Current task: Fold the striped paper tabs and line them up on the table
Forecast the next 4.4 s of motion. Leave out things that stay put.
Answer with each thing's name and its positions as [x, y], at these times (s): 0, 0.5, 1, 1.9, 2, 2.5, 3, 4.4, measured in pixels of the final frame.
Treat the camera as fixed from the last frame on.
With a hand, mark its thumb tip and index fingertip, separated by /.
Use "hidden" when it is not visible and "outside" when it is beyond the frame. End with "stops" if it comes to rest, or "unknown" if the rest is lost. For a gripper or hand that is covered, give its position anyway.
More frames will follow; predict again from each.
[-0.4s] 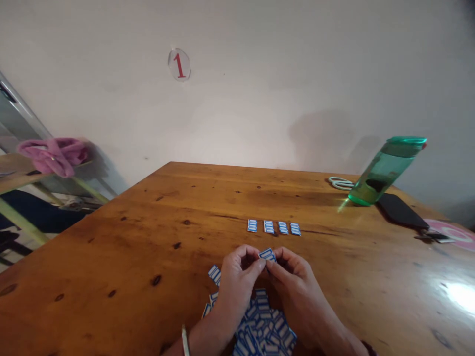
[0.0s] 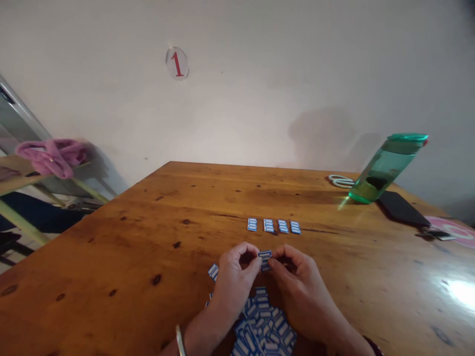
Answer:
blue-striped paper tab stack: [266, 260] [262, 254] [250, 239] stops
left hand: [260, 258]/[262, 262] [231, 232]/[235, 229] [228, 234]/[237, 230] [241, 250]/[249, 249] [241, 249]/[248, 251] [238, 248]/[248, 247] [230, 235]/[238, 225] [224, 308]/[231, 307]
right hand: [267, 258]/[269, 266] [262, 251]/[270, 260] [252, 229]/[255, 225] [255, 230]/[259, 224] [260, 233]/[263, 230] [267, 248]/[251, 243] [266, 248]/[250, 243] [278, 268]/[267, 268]

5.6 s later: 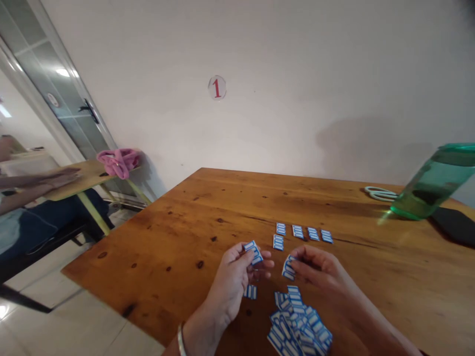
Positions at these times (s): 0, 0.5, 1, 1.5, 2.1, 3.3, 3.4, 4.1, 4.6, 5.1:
blue-striped paper tab stack: [253, 252] [278, 237] [296, 255] [299, 258] [297, 259] [255, 223] [251, 221] [247, 221] [250, 223] [252, 224]
pile of blue-striped paper tabs: [298, 324] [298, 324] [298, 324] [298, 324] [298, 324] [298, 324] [298, 324] [298, 324] [287, 329] [289, 322]
left hand: [261, 248]/[259, 249] [283, 242]/[277, 241] [296, 259]/[297, 261] [300, 266]/[305, 265] [303, 262]/[305, 267] [258, 224]/[254, 223] [253, 221]/[248, 221] [250, 221]/[246, 222] [253, 224]/[248, 223] [254, 226]/[249, 224]
right hand: [289, 260]/[291, 266] [302, 251]/[302, 256] [302, 250]/[305, 257] [304, 250]/[307, 255] [298, 251]/[302, 264] [290, 279]/[277, 284] [289, 285]/[271, 285] [301, 274]/[278, 266] [297, 315]/[276, 319] [313, 302]/[309, 316]

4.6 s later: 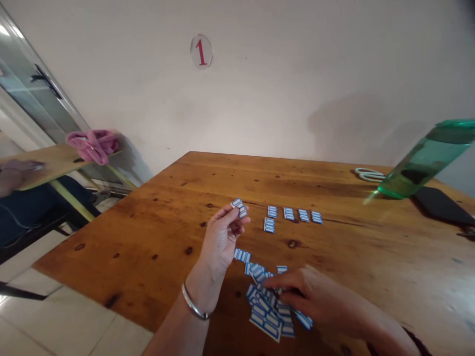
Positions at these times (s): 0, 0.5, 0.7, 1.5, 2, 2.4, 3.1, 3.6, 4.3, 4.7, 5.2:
blue-striped paper tab stack: [239, 208] [241, 209] [241, 209] [246, 213] [249, 215] [260, 223] [261, 225] [267, 228] [272, 233] [281, 240] [293, 252]
blue-striped paper tab: hidden hidden hidden [312, 306] [325, 289] [325, 295] [325, 306] stops
left hand: [242, 209]/[237, 208] [243, 210]/[237, 209] [244, 211]/[238, 209] [248, 214]/[243, 212] [251, 214]/[246, 213] [262, 222]/[259, 222] [265, 224]/[261, 224] [271, 228]/[267, 228] [273, 234]/[274, 232] [282, 239]/[279, 237] [294, 254]/[288, 251]
right hand: [285, 294]/[264, 300] [300, 280]/[296, 293] [297, 273]/[288, 278] [316, 312]/[308, 307] [330, 298]/[313, 281] unknown

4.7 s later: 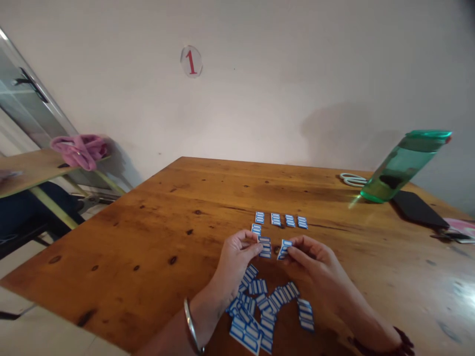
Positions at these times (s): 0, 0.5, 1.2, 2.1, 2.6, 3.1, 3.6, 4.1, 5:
blue-striped paper tab stack: [264, 247] [276, 259] [273, 257] [277, 258] stops
left hand: [266, 247]/[263, 244] [277, 262]/[271, 259] [274, 256]/[273, 256] [282, 255]/[280, 257] [282, 257]/[276, 259] [281, 252]/[282, 260] [283, 255]/[283, 260] [284, 259]/[282, 261] [281, 259]/[283, 258]
right hand: [285, 247]/[287, 250] [278, 251]/[282, 260] [278, 255]/[280, 259] [278, 253]/[284, 262] stops

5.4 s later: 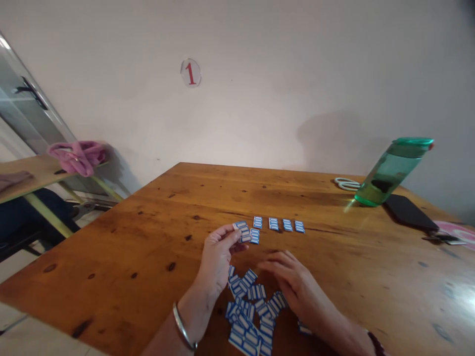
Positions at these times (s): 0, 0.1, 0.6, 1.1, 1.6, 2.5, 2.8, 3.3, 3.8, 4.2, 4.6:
blue-striped paper tab stack: [242, 231] [240, 230] [235, 226] [226, 223] [230, 224] [270, 258] [267, 256] [271, 258] stops
left hand: [245, 232]/[242, 230] [241, 229]/[238, 228] [236, 226]/[232, 225] [228, 223]/[225, 222] [232, 225]/[229, 224] [272, 261]/[263, 258] [270, 257]/[262, 257] [270, 255]/[265, 256] [269, 252]/[264, 248] [271, 251]/[270, 251] [276, 254]/[283, 256]
right hand: [276, 273]/[256, 271] [278, 282]/[251, 276] [279, 282]/[255, 283] [244, 287]/[235, 281] [252, 271]/[256, 276] [274, 250]/[274, 256] [270, 254]/[271, 258] [274, 251]/[272, 259] [280, 248]/[279, 254] [280, 252]/[278, 261] [280, 251]/[279, 259]

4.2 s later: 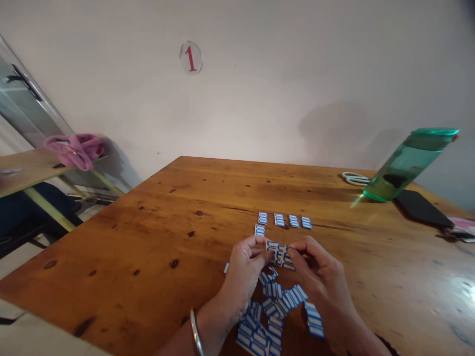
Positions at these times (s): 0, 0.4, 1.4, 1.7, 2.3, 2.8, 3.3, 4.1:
left hand: [280, 250]/[278, 249] [286, 253]/[292, 255] [290, 254]/[292, 254] [285, 254]/[289, 252] [289, 256]/[292, 252] [286, 256]/[293, 252] [287, 256]/[293, 251] [292, 257]/[290, 254]
right hand: [289, 250]/[287, 259] [288, 249]/[288, 258] [284, 250]/[284, 253] [286, 245]/[287, 254] [286, 249]/[287, 261] [283, 248]/[283, 249] stops

